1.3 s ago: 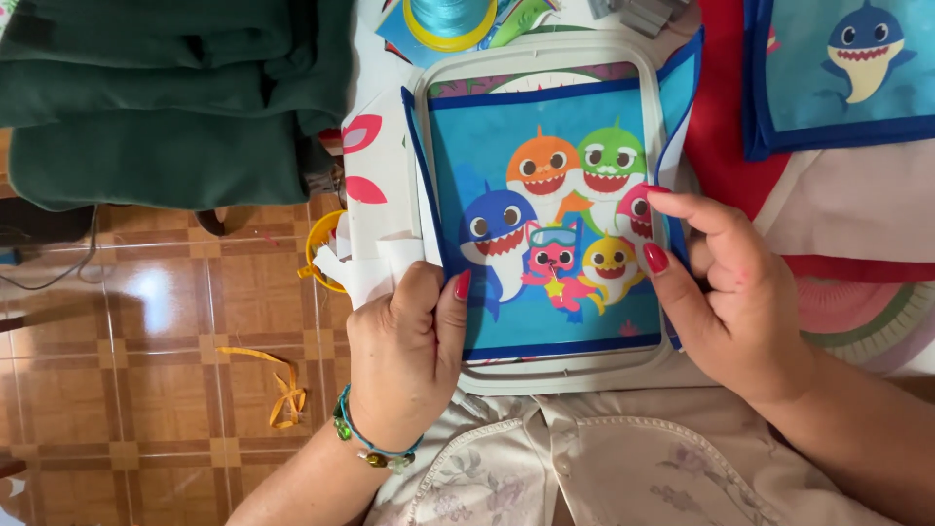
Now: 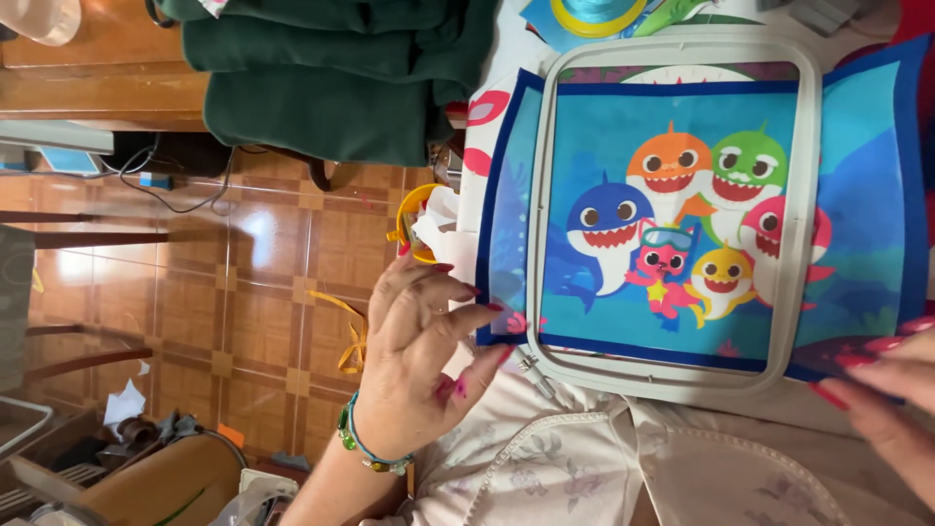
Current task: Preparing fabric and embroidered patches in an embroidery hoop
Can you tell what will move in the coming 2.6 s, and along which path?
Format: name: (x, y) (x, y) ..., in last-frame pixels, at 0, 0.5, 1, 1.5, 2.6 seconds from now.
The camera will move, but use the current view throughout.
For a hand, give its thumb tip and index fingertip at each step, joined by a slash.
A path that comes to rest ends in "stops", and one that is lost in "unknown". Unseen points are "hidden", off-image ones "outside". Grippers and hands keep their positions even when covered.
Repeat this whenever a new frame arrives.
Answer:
blue Baby Shark family fabric panel: (701, 219) (679, 230) (686, 237) (687, 236) (675, 231)
grey plastic embroidery hoop: (675, 212) (675, 212) (675, 212) (659, 222) (657, 225)
left hand: (506, 346)/(494, 314) (497, 364)/(448, 338) (546, 460)/(531, 356) (529, 397)/(562, 353) (553, 425)/(568, 352)
right hand: (827, 408)/(839, 373) (694, 315)/(676, 259) (662, 309)/(649, 246) (739, 264)/(692, 212) (736, 275)/(686, 213)

